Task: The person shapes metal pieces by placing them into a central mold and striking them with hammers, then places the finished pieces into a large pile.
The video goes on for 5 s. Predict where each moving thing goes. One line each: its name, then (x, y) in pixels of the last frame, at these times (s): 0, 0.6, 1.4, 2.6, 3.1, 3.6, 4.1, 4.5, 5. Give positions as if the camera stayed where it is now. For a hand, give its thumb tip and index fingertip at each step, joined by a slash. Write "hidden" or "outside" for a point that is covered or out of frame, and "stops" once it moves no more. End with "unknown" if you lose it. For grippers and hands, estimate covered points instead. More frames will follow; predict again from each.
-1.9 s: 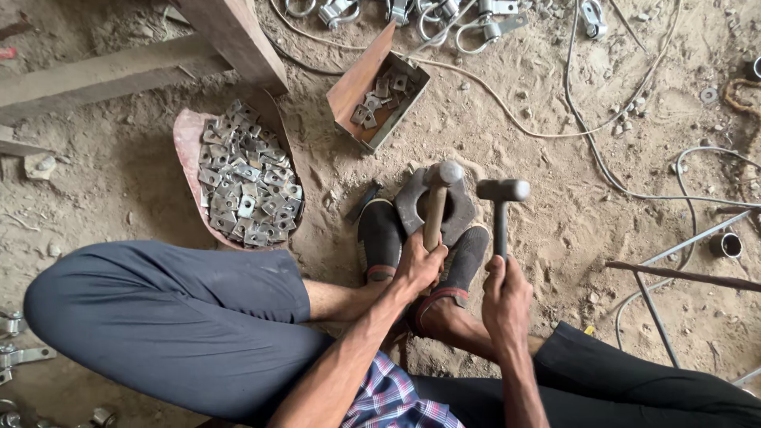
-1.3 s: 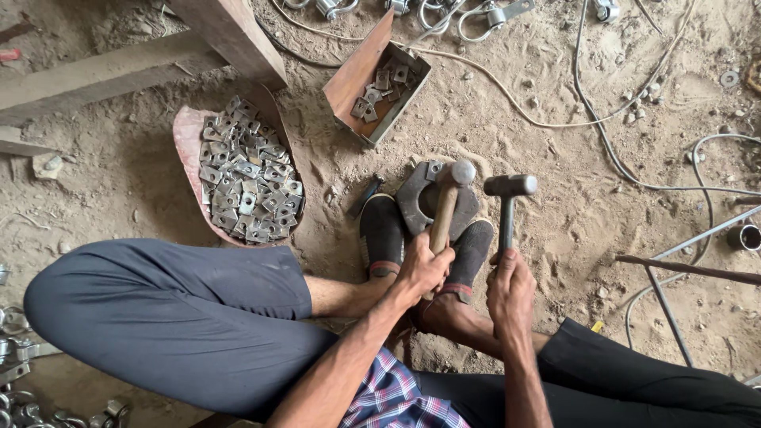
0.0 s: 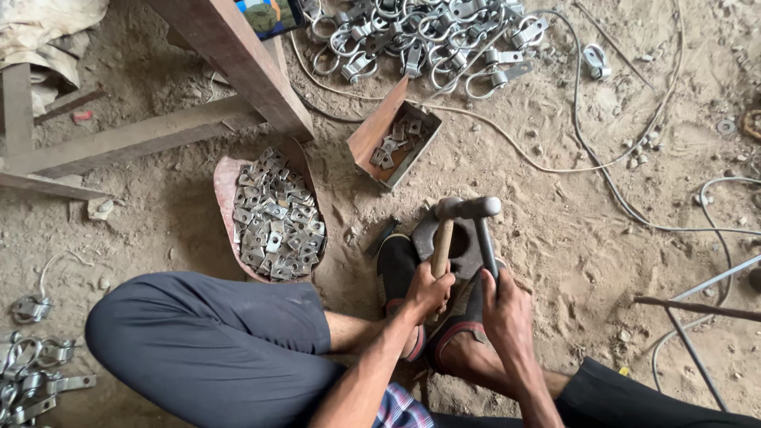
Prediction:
wooden-handled hammer: (444, 238) (438, 236) (441, 262) (442, 250) stops
metal-handled ball-peen hammer: (484, 238) (505, 254) (499, 251) (496, 253) stops
small square metal piece with a hole: (448, 214) (448, 214) (448, 214) (423, 226) (427, 236) (423, 238) (430, 222) (437, 223) (447, 224)
left hand: (451, 276)/(447, 275) (441, 278)/(435, 274) (436, 277)/(415, 274) (425, 227)/(429, 220) (426, 225)/(434, 218) (425, 227)/(435, 224) (432, 227)/(431, 219) (435, 227)/(434, 218) (446, 230)/(446, 217)
right hand: (489, 275)/(488, 279) (515, 280)/(506, 298) (509, 279)/(501, 298) (500, 284)/(498, 299) (498, 284)/(493, 297) stops

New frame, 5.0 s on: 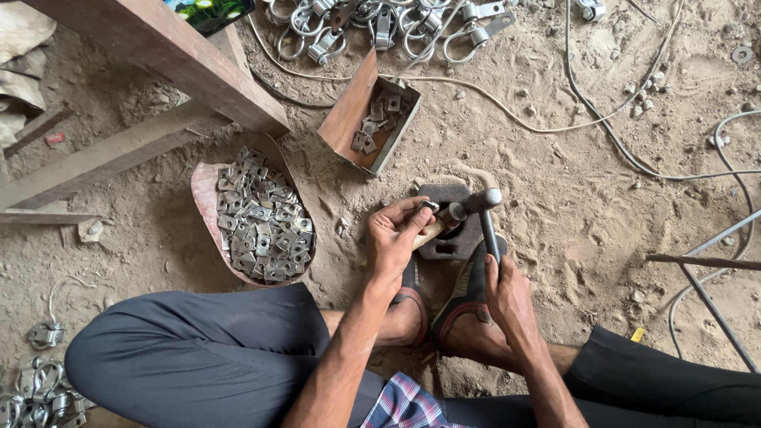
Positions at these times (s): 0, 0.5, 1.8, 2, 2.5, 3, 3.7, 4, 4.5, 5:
wooden-handled hammer: (428, 232) (428, 232) (428, 232) (428, 232) (428, 232) (428, 232) (438, 240) (444, 228) (419, 220) (427, 222)
small square metal piece with a hole: (429, 207) (428, 212) (426, 206) (424, 206) (435, 193) stops
left hand: (429, 215)/(428, 200) (428, 215)/(428, 205) (429, 209)/(424, 201) (428, 209)/(424, 201) (437, 194)/(432, 192) (431, 198)/(425, 190) (436, 271)/(419, 268) (452, 264)/(436, 264) (436, 247)/(422, 250) (439, 248)/(427, 250)

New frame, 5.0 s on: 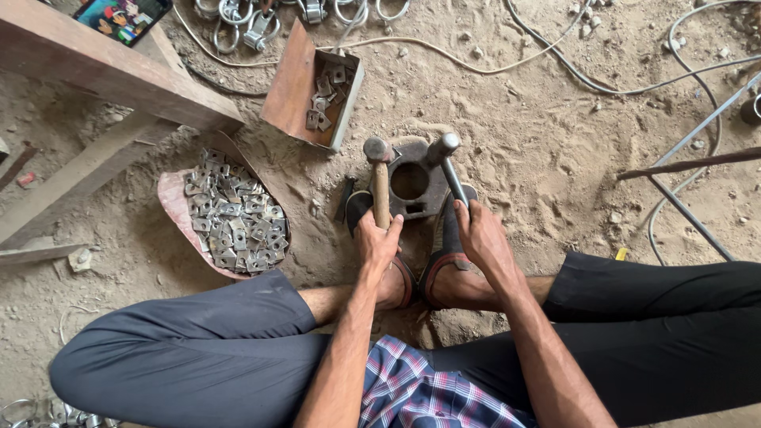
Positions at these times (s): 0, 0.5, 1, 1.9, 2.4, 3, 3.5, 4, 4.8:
wooden-handled hammer: (380, 190) (382, 192) (384, 188) (386, 192) (377, 201) (390, 216) stops
metal-handled ball-peen hammer: (452, 177) (450, 178) (450, 171) (416, 178) (450, 190) (452, 191) stops
small square metal piece with a hole: (390, 156) (390, 156) (390, 156) (390, 156) (390, 156) (390, 156) (371, 159) (367, 157) (391, 158)
left hand: (401, 214)/(392, 218) (405, 215)/(395, 216) (396, 216)/(380, 209) (400, 219)/(389, 221) (396, 229)/(383, 230) (373, 178)/(365, 191) (378, 158)/(368, 160) (373, 148)/(366, 152) (396, 169)/(387, 143)
right hand: (459, 207)/(465, 220) (457, 207)/(464, 217) (458, 200)/(461, 220) (432, 215)/(442, 228) (462, 213)/(463, 238) stops

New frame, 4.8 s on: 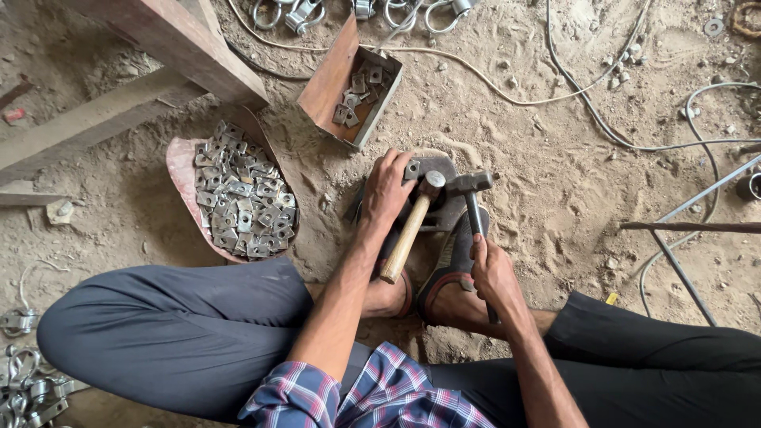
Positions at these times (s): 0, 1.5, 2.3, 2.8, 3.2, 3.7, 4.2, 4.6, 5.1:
wooden-handled hammer: (411, 226) (418, 215) (415, 192) (409, 196) (409, 196) (409, 195) (409, 194) (410, 193) (384, 190)
metal-handled ball-peen hammer: (473, 214) (474, 214) (473, 215) (471, 213) (468, 193) (464, 189) (464, 201) (466, 202) (466, 208)
left hand: (414, 181)/(410, 154) (429, 237)/(407, 234) (424, 218)/(398, 191) (417, 217)/(395, 199) (414, 219)/(400, 210) (414, 223)/(398, 207) (414, 219)/(400, 210) (417, 219)/(404, 215) (404, 208)/(379, 196)
right hand: (481, 236)/(471, 258) (482, 239)/(472, 260) (480, 237)/(470, 259) (478, 236)/(469, 260) (478, 229)/(477, 238) (469, 226)/(468, 231) (470, 232)/(476, 238) (472, 234)/(478, 238) (470, 238)/(475, 245)

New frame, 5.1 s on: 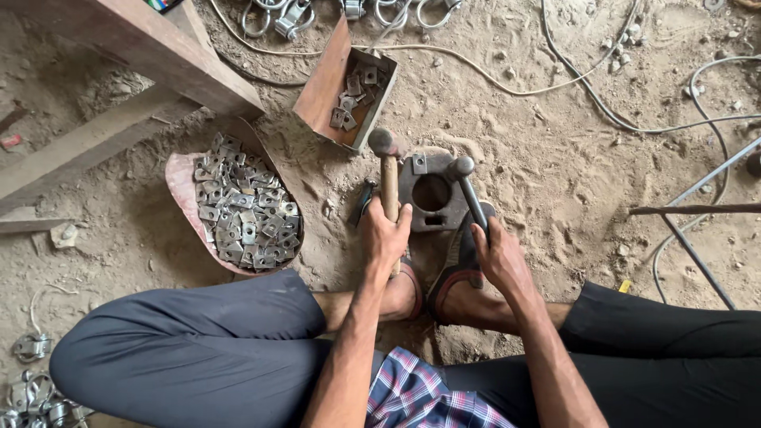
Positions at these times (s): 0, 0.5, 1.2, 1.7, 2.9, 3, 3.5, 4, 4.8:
wooden-handled hammer: (389, 188) (415, 191) (417, 194) (417, 196) (417, 198) (417, 199) (400, 190) (411, 193) (414, 194)
metal-handled ball-peen hammer: (472, 200) (470, 197) (468, 196) (469, 197) (468, 198) (468, 199) (470, 197) (468, 197) (479, 181)
left hand: (410, 204)/(384, 193) (425, 212)/(400, 197) (425, 215)/(404, 202) (424, 215)/(405, 203) (433, 210)/(416, 223) (437, 210)/(422, 224) (425, 198)/(413, 214) (434, 203)/(410, 216) (429, 205)/(409, 219)
right hand: (478, 230)/(483, 237) (474, 226)/(480, 235) (472, 231)/(477, 243) (472, 230)/(478, 241) (472, 229)/(477, 241) (471, 228)/(476, 242) (472, 225)/(477, 236) (471, 226)/(478, 236) (492, 211)/(485, 230)

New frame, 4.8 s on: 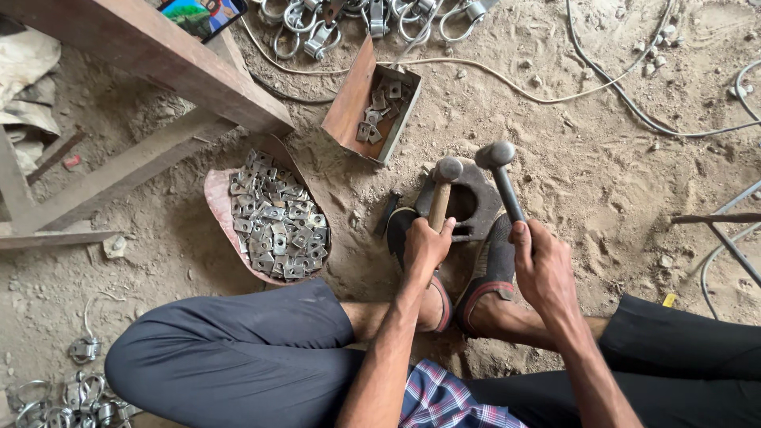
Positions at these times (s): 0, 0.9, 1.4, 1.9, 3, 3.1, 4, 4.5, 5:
wooden-handled hammer: (440, 204) (440, 206) (435, 203) (445, 222) (435, 240) stops
metal-handled ball-peen hammer: (507, 193) (480, 197) (507, 203) (507, 203) (497, 217) stops
small square metal piece with a hole: (444, 169) (444, 169) (444, 169) (444, 169) (439, 168) (436, 165) (436, 180) (424, 176) (429, 180)
left hand: (455, 216)/(435, 230) (454, 219)/(436, 230) (456, 212)/(441, 230) (452, 242)/(434, 241) (449, 168)/(437, 158) (445, 163)/(436, 155) (437, 185)/(440, 153) (422, 181)/(420, 166) (422, 182)/(422, 168)
right hand: (520, 224)/(513, 243) (497, 229)/(496, 252) (514, 230)/(507, 251) (514, 228)/(508, 254) (504, 248)/(500, 263) stops

